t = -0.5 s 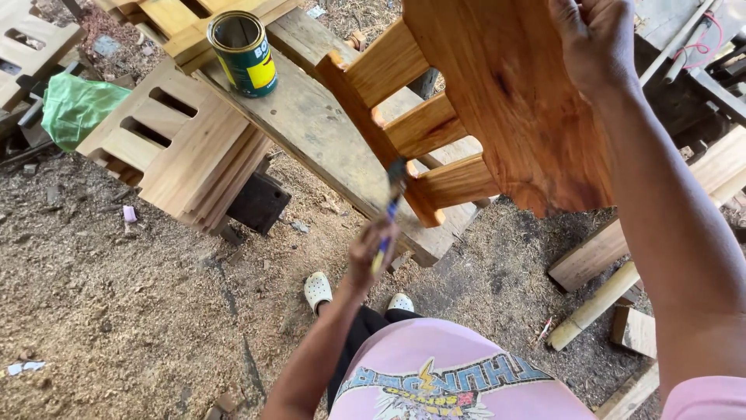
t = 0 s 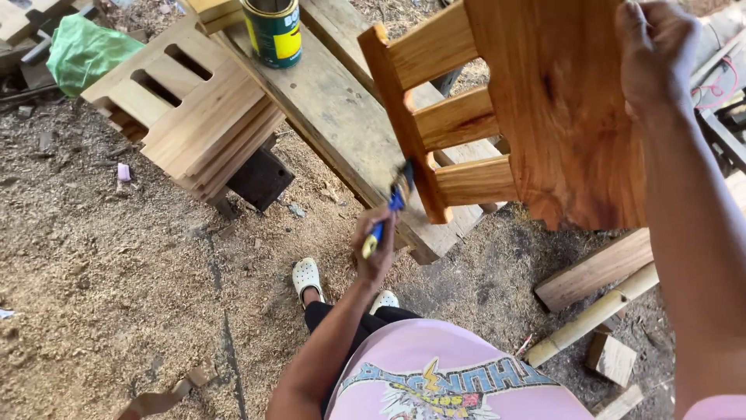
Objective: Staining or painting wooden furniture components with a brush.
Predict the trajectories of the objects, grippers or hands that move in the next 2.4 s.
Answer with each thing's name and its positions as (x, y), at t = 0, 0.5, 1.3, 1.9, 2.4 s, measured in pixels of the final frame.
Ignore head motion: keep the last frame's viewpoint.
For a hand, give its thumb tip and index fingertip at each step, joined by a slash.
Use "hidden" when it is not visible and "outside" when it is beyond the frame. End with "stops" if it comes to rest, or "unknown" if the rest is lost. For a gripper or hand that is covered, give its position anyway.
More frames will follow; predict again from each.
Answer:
stained wooden panel with slats: (525, 111) (524, 110) (486, 88) (417, 70) hidden
blue and yellow paintbrush: (390, 208) (393, 206) (360, 213) (345, 216) (346, 213)
left hand: (392, 218)/(392, 217) (391, 221)/(392, 220) (346, 224)/(342, 221) (333, 225)/(330, 224) (334, 219)/(333, 220)
right hand: (628, 14)/(623, 40) (628, 11)/(622, 38) outside outside unknown

